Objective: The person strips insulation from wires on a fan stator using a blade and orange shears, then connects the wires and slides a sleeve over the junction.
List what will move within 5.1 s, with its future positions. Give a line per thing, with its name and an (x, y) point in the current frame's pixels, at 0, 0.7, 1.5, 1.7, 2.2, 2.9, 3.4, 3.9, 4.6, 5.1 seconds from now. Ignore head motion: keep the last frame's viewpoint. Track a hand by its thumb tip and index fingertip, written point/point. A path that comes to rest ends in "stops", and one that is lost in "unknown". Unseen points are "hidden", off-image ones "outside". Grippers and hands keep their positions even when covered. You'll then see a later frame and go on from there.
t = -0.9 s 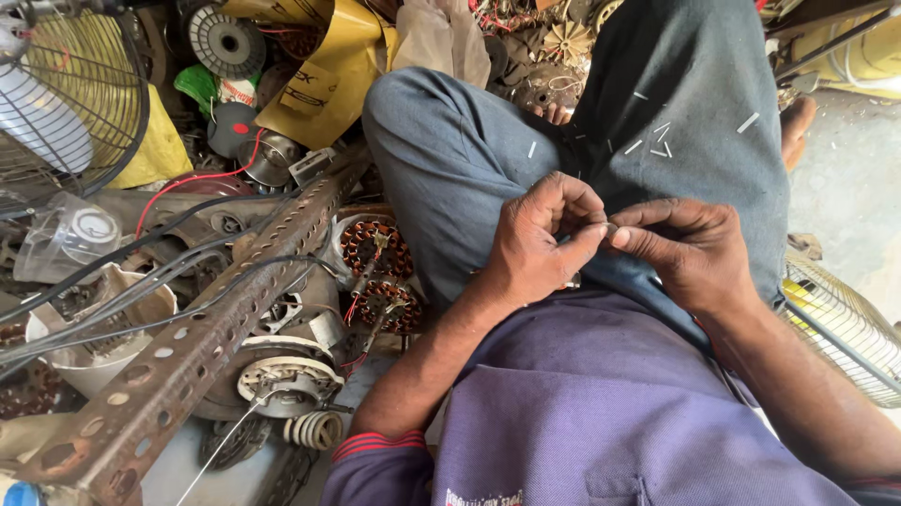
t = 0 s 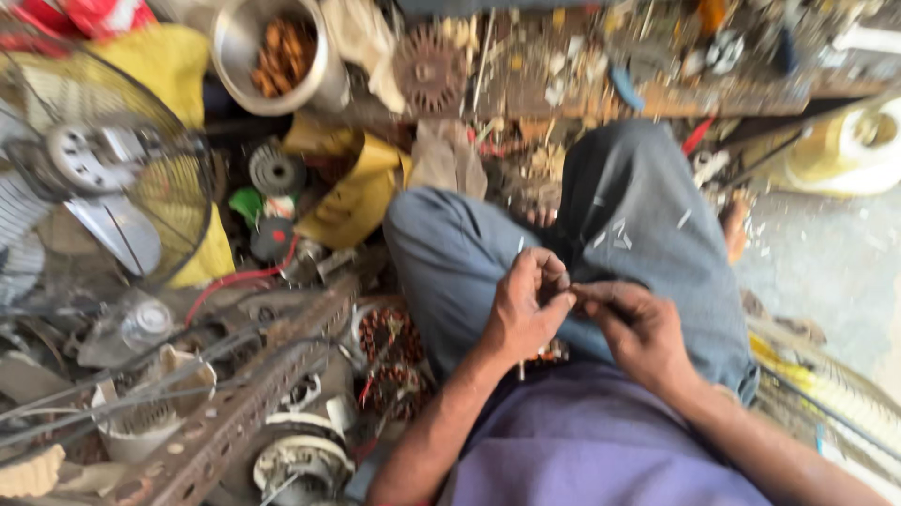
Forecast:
small white insulating sleeve: (572, 288) (548, 266) (521, 241) (521, 238) (524, 241) (520, 241) (517, 237) (522, 240) stops
left hand: (573, 292)/(561, 271) (556, 288)/(556, 283) (525, 254)/(525, 250) (524, 256)/(525, 251) (529, 260)/(530, 256) stops
right hand: (590, 302)/(583, 288) (601, 312)/(620, 252) (673, 304)/(724, 250) (646, 326)/(657, 275) (609, 345)/(610, 288) (689, 57)/(698, 34) outside unknown

